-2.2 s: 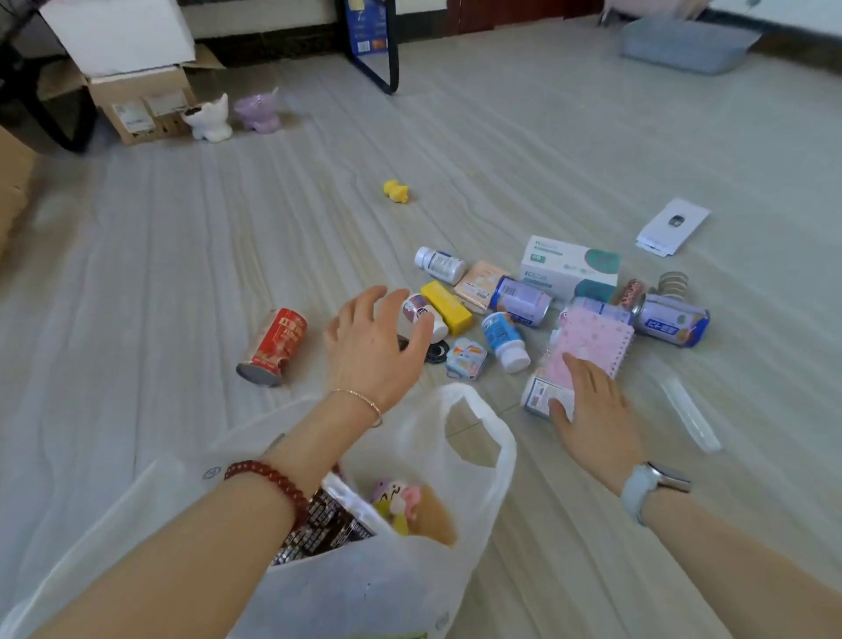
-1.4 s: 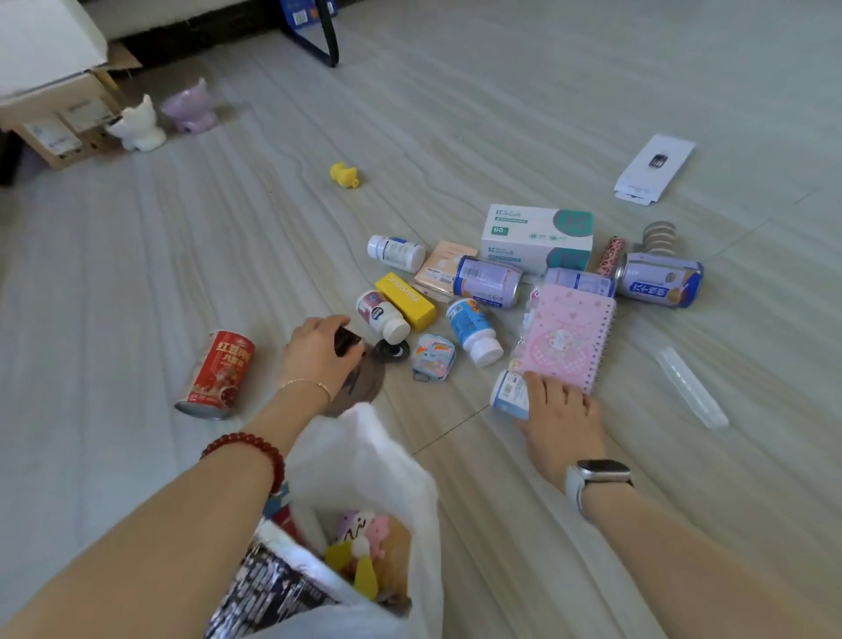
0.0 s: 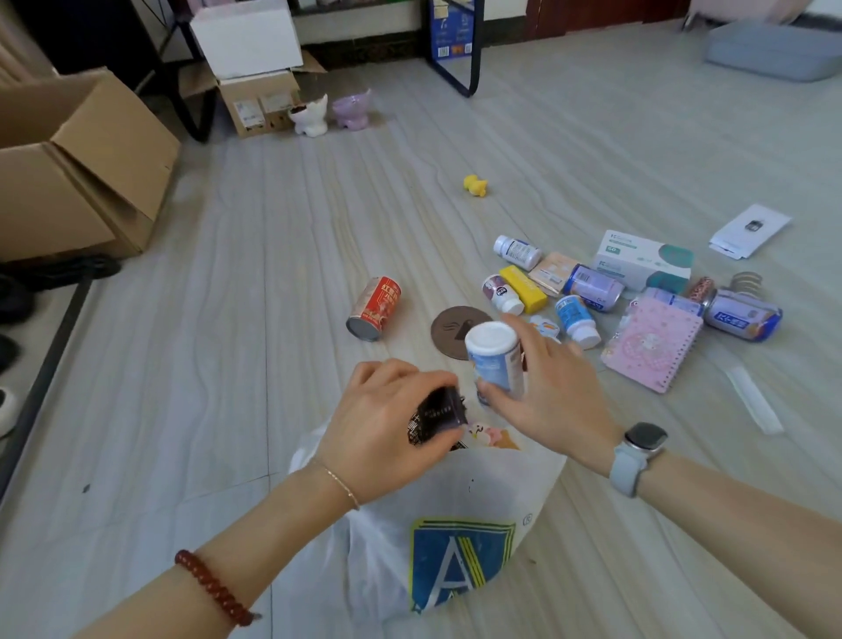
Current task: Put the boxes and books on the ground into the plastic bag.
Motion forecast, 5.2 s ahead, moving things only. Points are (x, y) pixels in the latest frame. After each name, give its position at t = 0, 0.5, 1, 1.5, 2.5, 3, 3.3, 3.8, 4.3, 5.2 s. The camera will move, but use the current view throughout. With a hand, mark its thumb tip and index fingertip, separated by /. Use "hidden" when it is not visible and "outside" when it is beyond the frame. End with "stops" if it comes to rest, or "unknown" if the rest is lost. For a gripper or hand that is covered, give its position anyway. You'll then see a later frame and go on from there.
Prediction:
small black bottle: (437, 414) (442, 396) (453, 413) (432, 436) stops
white bottle with light blue label: (496, 358) (495, 362) (478, 413) (490, 408) (514, 400) stops
white bottle with purple label: (501, 294) (501, 294) (501, 294) (501, 294) (501, 294) (501, 294) (501, 294) (501, 294) (501, 294) (515, 308)
red can: (374, 307) (374, 307) (374, 307) (374, 307) (374, 307) (374, 307) (374, 307) (374, 307) (374, 307) (418, 311)
left hand: (462, 422)/(453, 374) (460, 400)/(444, 359) (450, 448)/(436, 414) (422, 379)/(401, 347) unknown
right hand: (478, 375)/(502, 307) (484, 384)/(502, 322) (476, 402)/(480, 363) (493, 392)/(487, 360) unknown

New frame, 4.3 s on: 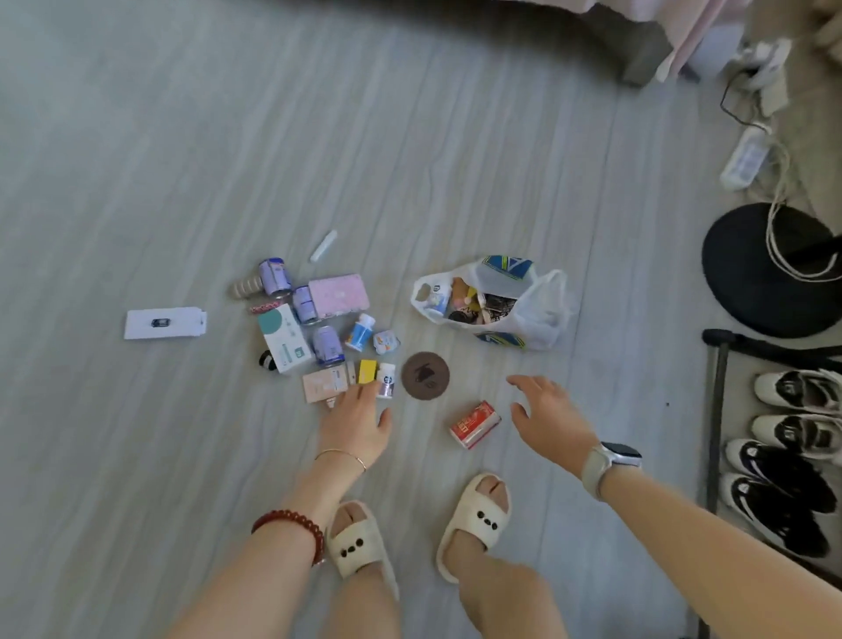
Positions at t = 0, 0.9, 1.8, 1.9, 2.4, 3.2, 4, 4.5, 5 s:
white plastic bag with blue logo: (493, 303) (493, 303) (493, 303) (493, 303) (499, 312) (526, 296) (501, 326) (515, 323) (515, 323)
white bottle with purple label: (385, 379) (411, 334) (454, 319) (454, 319) (454, 319) (454, 319) hidden hidden hidden
red can: (475, 424) (463, 372) (516, 319) (518, 319) (534, 313) (480, 319) stops
yellow box: (367, 372) (367, 372) (367, 372) (367, 372) (367, 372) (367, 372) (367, 372) (367, 372) (381, 362)
left hand: (385, 406)/(378, 382) (423, 339)/(409, 313) (441, 299)/(423, 272) (432, 295)/(411, 278) (453, 261)/(454, 278) (485, 241)/(478, 263) (441, 276)/(445, 286) (384, 343)/(373, 332) (385, 365)/(372, 343)
right hand: (511, 400)/(508, 373) (451, 385)/(458, 355) (507, 339)/(523, 308) (504, 333)/(518, 297) (522, 319)/(553, 306) (622, 270)/(620, 263) (549, 328)/(555, 322) (419, 361)/(412, 351) (427, 365)/(429, 359)

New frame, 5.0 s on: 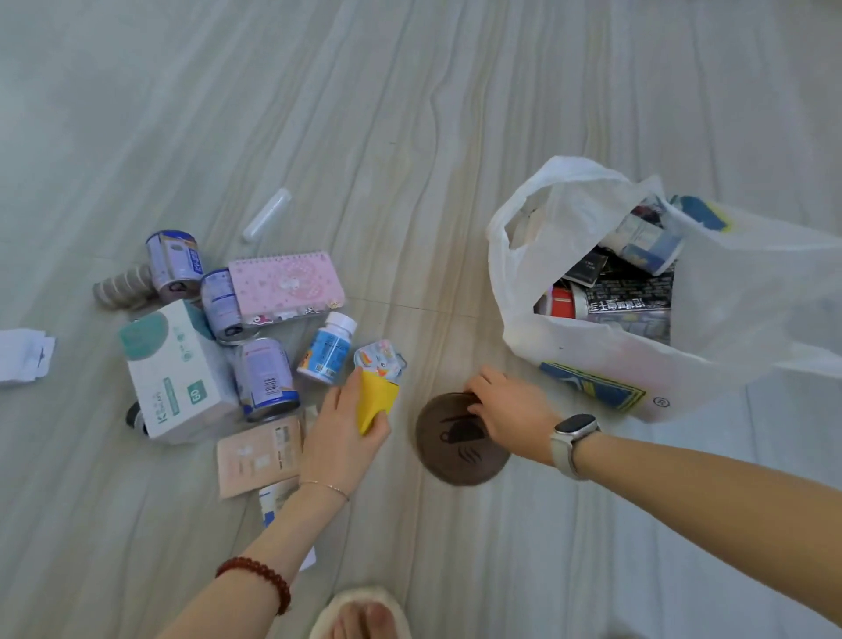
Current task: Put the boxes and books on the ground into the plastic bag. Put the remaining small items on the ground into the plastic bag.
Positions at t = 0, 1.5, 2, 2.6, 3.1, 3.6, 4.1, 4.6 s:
white plastic bag with blue logo: (631, 296) (631, 296) (631, 296) (631, 296) (631, 296) (610, 299) (638, 260) (609, 303)
yellow box: (374, 399) (617, 266) stops
round brown coaster: (462, 439) (652, 285) stops
blue bottle with white cap: (328, 348) (328, 348) (338, 340) (510, 367) (641, 340) (679, 311) (697, 267) (697, 267)
small blue and orange packet: (380, 360) (380, 360) (384, 397) (660, 280) hidden hidden hidden hidden
left hand: (381, 404)/(352, 362) (379, 410)/(379, 379) (343, 349)/(316, 333) (518, 389)/(504, 329) (650, 367)/(641, 296) (613, 347)/(591, 359) (657, 267)/(647, 279) (615, 269)/(584, 286)
right hand: (467, 397)/(468, 386) (459, 411)/(438, 391) (402, 412)/(395, 381) (642, 300)/(679, 262) (664, 318)/(664, 302) (714, 292)/(744, 257) (780, 298)/(758, 296) (722, 308)/(718, 324)

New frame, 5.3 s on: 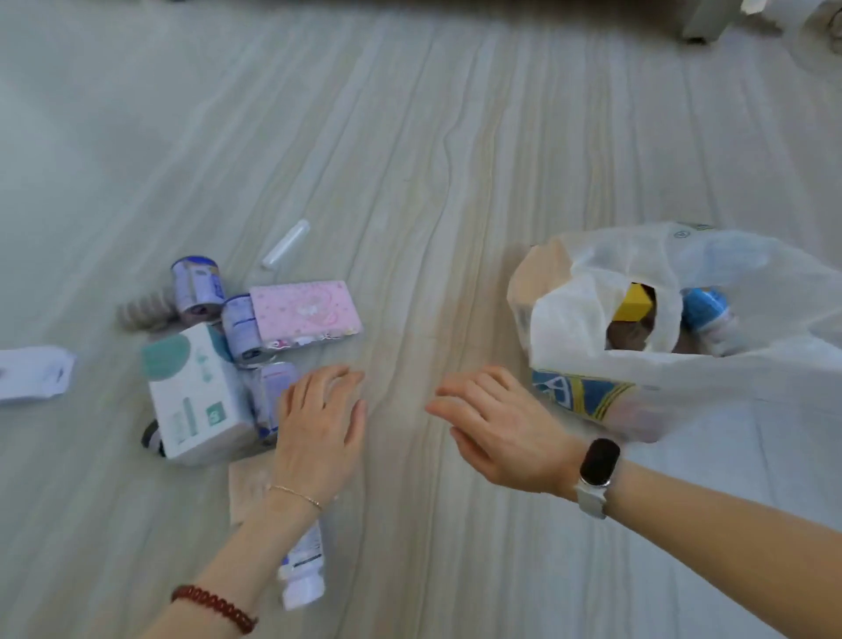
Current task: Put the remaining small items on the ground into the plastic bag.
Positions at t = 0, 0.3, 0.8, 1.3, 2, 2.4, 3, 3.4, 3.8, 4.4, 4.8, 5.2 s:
white plastic bag with blue logo: (651, 329) (651, 329) (651, 329) (651, 329) (639, 348) (629, 338) (697, 337) stops
flat peach packet: (253, 484) (253, 484) (275, 475) (469, 305) (610, 357) (667, 378) stops
white bottle with dark blue label: (301, 564) (301, 564) (286, 531) (371, 400) (637, 289) (745, 287) (719, 342) stops
white and teal mask box: (197, 393) (197, 393) (197, 393) (197, 393) (197, 393) (197, 393) (197, 393) (197, 370) (202, 383) (366, 293) (551, 285) (564, 305)
lavender drink can: (268, 395) (268, 395) (268, 395) (268, 395) (268, 395) (268, 395) (268, 395) (268, 395) (280, 397) (518, 268) (765, 308) (707, 305)
left hand: (358, 400)/(359, 373) (249, 475)/(234, 450) (316, 520)/(289, 495) (399, 406)/(362, 355) (665, 298)/(627, 250) (765, 306)/(721, 259) (508, 281)/(488, 262) (234, 377)/(154, 364) (233, 371)/(157, 351) (400, 301)/(319, 221) (587, 304)/(504, 191) (599, 323)/(520, 210)
right hand: (453, 421)/(434, 400) (332, 472)/(334, 431) (323, 439)/(324, 442) (543, 286)/(537, 291) (829, 255)/(820, 246) outside (556, 317)/(536, 297) (331, 393)/(342, 372) (262, 419)/(295, 395) (517, 291)/(525, 241) (752, 295)/(784, 316) (686, 308)/(737, 301)

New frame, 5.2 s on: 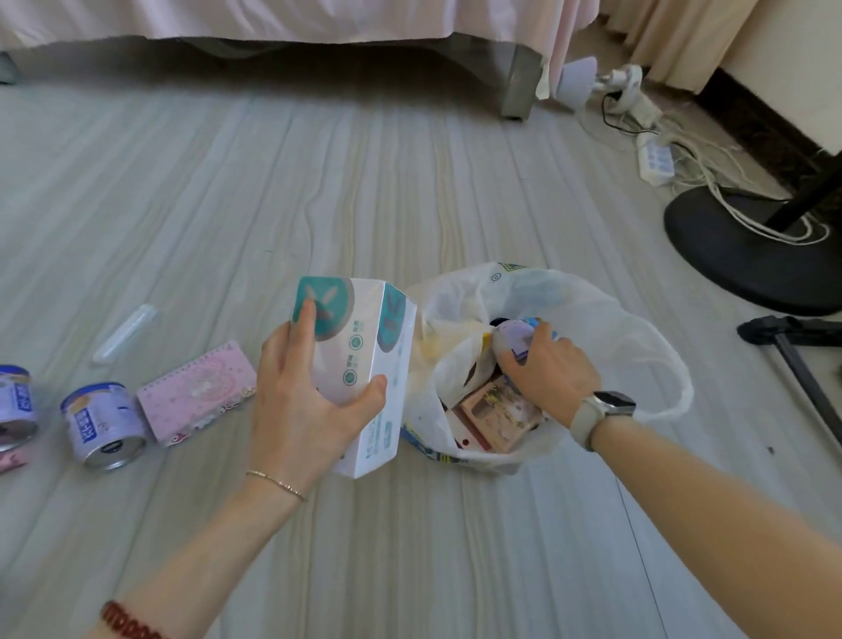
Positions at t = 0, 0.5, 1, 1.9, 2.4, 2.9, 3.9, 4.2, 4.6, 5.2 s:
white plastic bag with blue logo: (520, 369) (520, 369) (521, 373) (505, 382) (494, 378) (460, 360) (473, 343) (465, 372) (460, 377) (488, 375)
white and teal mask box: (355, 372) (391, 335) (563, 323) (533, 345) (535, 353) (451, 308) (511, 343) stops
left hand: (383, 386)/(309, 286) (418, 352)/(349, 254) (599, 325)/(542, 243) (492, 304)/(498, 318) (416, 283)/(414, 300) (382, 244)/(388, 237) (373, 163)/(381, 175) (380, 222)/(376, 231) (382, 244)/(374, 234) (113, 322)/(98, 292)
right hand: (502, 346)/(542, 332) (563, 334)/(594, 300) (649, 299)/(633, 307) (582, 321)/(591, 293) (587, 332)/(588, 299) (506, 302)/(498, 271) (631, 193)/(610, 203) (603, 249)/(612, 218) (539, 272)/(532, 247) (215, 361)/(196, 329)

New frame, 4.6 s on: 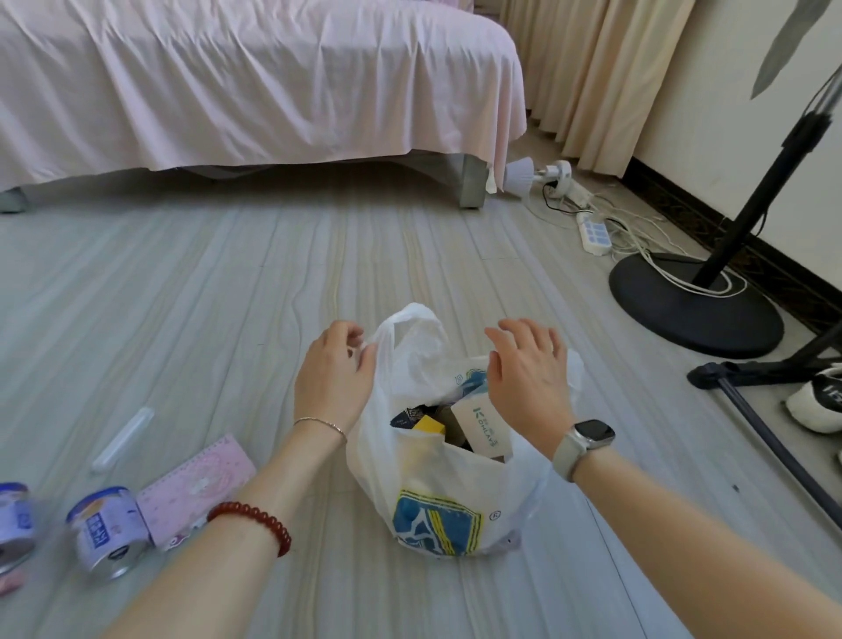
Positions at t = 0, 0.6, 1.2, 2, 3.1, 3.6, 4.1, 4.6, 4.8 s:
white plastic bag with blue logo: (447, 448) (472, 443) (472, 443) (472, 443) (472, 443) (472, 443) (472, 443) (472, 443) (466, 473)
white and teal mask box: (483, 424) (483, 424) (483, 424) (483, 424) (483, 424) (483, 424) (483, 424) (520, 408) (520, 405)
lavender drink can: (109, 531) (109, 531) (133, 518) (140, 461) (364, 404) (460, 361) (517, 427) (433, 407) (433, 422)
pink spiral notebook: (195, 490) (195, 490) (198, 486) (218, 432) (472, 416) (470, 469) stops
left hand: (368, 342)/(361, 334) (138, 431)/(124, 404) (130, 506)/(98, 532) (122, 476)/(113, 460) (390, 437)/(340, 364) (482, 398)/(432, 309) (513, 457)/(500, 403) (431, 406)/(415, 378) (415, 397)/(396, 381)
right hand: (499, 353)/(492, 332) (230, 458)/(212, 430) (212, 492)/(255, 462) (278, 425)/(279, 404) (507, 404)/(501, 391) (527, 424)/(516, 393) (602, 428)/(591, 414) (556, 416)/(556, 384) (568, 430)/(607, 404)

